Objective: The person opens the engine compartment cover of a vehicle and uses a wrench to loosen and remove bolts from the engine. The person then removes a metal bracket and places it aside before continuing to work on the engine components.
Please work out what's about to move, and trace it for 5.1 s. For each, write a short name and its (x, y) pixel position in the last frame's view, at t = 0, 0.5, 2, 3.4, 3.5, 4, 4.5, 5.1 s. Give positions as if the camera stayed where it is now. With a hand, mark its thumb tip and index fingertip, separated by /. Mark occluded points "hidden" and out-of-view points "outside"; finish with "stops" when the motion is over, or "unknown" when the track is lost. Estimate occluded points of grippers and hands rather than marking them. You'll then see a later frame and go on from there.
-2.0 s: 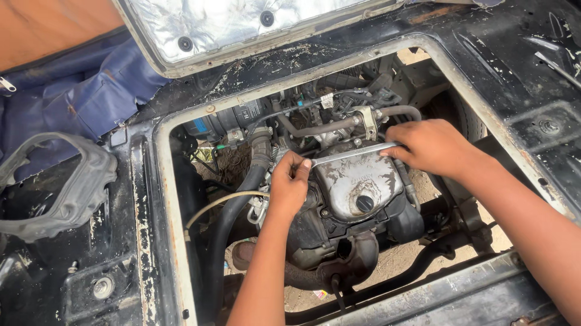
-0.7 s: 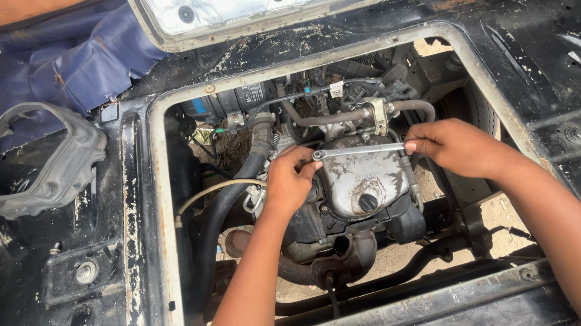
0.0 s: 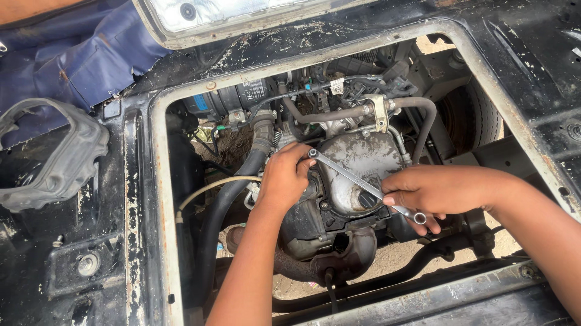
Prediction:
silver ring wrench: (366, 186) (364, 190) (365, 185) (369, 174) (369, 172) (368, 174) (368, 175) (368, 181)
right hand: (382, 198)/(402, 213) (379, 208)/(399, 220) (392, 209)/(396, 215) (390, 191)/(397, 192) (391, 189)/(398, 190) (389, 193)/(397, 196) (392, 195)/(403, 205) (392, 198)/(400, 217)

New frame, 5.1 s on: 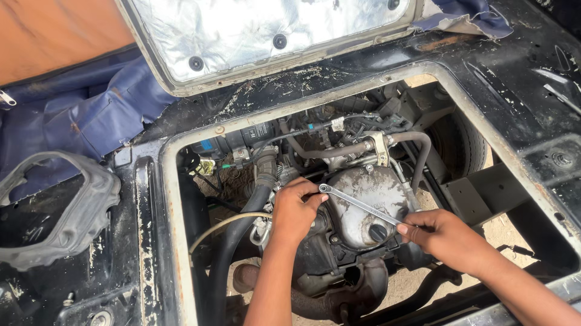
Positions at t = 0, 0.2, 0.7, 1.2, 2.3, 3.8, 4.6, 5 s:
silver ring wrench: (372, 211) (372, 211) (372, 206) (365, 209) (375, 188) (512, 106) (510, 134) (486, 141)
left hand: (324, 197)/(320, 193) (323, 189)/(323, 191) (322, 179)/(314, 197) (320, 182)/(319, 194) (328, 181)/(319, 193) (263, 198)/(266, 192) (239, 198)/(245, 194) (244, 188)/(244, 191)
right hand: (398, 227)/(407, 246) (396, 228)/(408, 247) (400, 221)/(405, 238) (393, 227)/(406, 239) (400, 168)/(413, 184) (523, 101)/(501, 133) (510, 113)/(496, 150) (502, 112)/(488, 145)

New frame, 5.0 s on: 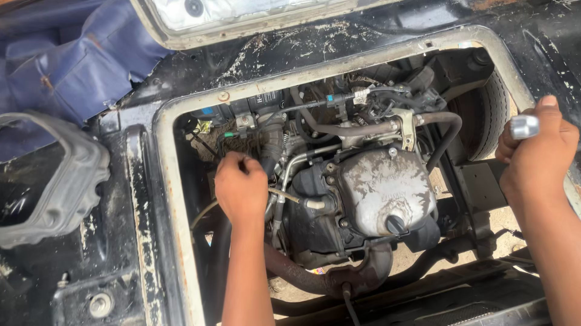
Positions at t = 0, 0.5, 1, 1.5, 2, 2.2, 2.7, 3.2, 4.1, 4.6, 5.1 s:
silver ring wrench: (524, 128) (450, 128) (413, 154) (392, 171) (359, 191) (354, 186) (350, 184) (345, 173) (548, 139) (546, 107) outside
left hand: (248, 160)/(247, 162) (266, 130)/(264, 151) (305, 127)/(310, 149) (363, 199)/(357, 191) (330, 187)/(315, 210) (320, 181)/(310, 203) (313, 175)/(310, 193) (297, 146)/(293, 170) (277, 278)/(271, 294) (272, 289)/(272, 302) (271, 290)/(269, 303)
right hand: (552, 95)/(525, 132) (517, 80)/(483, 124) (478, 88)/(470, 128) (436, 116)/(445, 136) (371, 194)/(377, 176) (384, 180)/(393, 159) (368, 190)/(372, 170) (362, 188)/(378, 165) (569, 168)/(574, 162) (573, 120)/outside outside

